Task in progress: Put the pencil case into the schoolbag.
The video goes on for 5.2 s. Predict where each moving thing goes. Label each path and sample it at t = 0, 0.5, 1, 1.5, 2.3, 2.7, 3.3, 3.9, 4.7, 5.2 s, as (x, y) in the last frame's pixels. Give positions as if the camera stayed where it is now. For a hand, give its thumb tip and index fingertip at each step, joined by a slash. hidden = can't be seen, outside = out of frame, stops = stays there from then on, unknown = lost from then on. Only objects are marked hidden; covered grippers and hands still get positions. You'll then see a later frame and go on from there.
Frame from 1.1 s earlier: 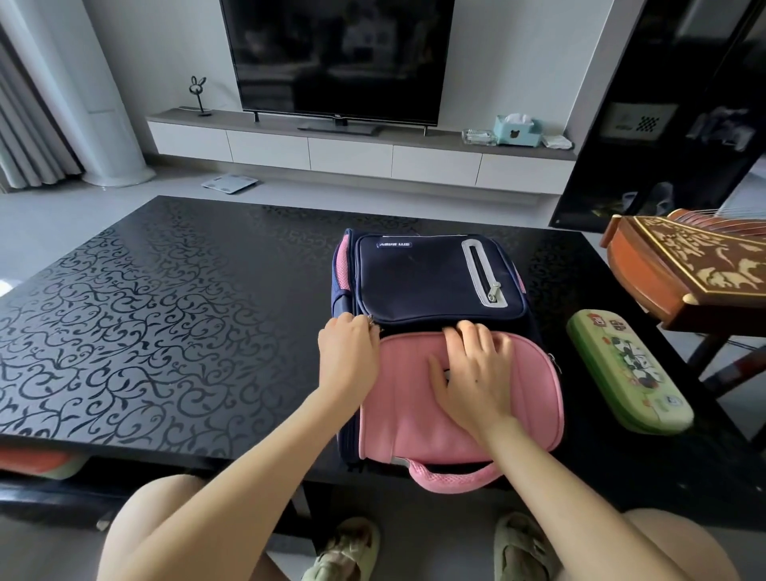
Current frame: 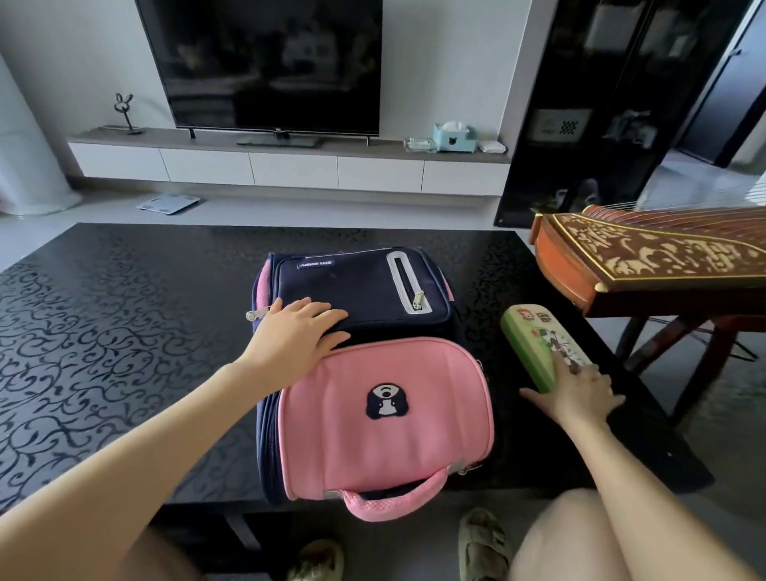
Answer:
green cartoon pencil case: (551, 352) (549, 358) (481, 349) (374, 326) (411, 315) (368, 324) (368, 324) (368, 324) hidden hidden
navy and pink schoolbag: (369, 362) (372, 365) (372, 369) (361, 363) (355, 359) (355, 354) (352, 358) (359, 362) (367, 364) (371, 352)
left hand: (347, 332)/(340, 315) (333, 266)/(327, 282) (339, 263)/(336, 274) (359, 292)/(358, 283) (416, 295)/(401, 305) (272, 286)/(289, 263) (242, 331)/(238, 335) (278, 330)/(271, 353) (266, 352)/(309, 347) (297, 340)/(315, 344)
right hand: (516, 388)/(559, 352) (541, 369)/(577, 356) (525, 398)/(516, 329) (423, 345)/(456, 300) (414, 312)/(441, 313) (421, 323)/(425, 297) (314, 339)/(314, 318) (291, 334)/(295, 343) (455, 323)/(464, 329) (462, 312)/(482, 305)

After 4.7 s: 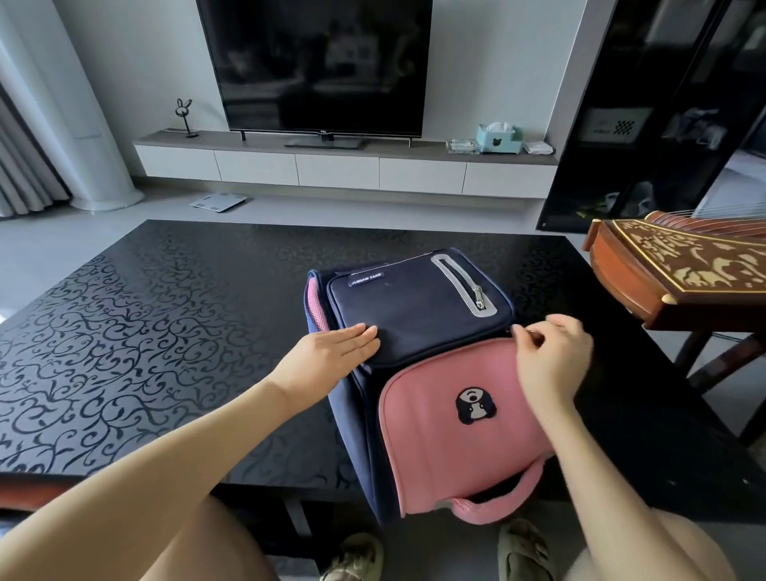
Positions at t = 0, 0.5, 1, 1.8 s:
navy and pink schoolbag: (425, 365) (429, 354) (467, 348) (567, 257)
left hand: (333, 349)/(370, 346) (360, 339)/(376, 343) (459, 315)/(467, 313) (503, 300)/(516, 253)
right hand: (514, 330)/(523, 336) (522, 319)/(541, 313) (515, 434)/(555, 420) (691, 257)/(682, 244)

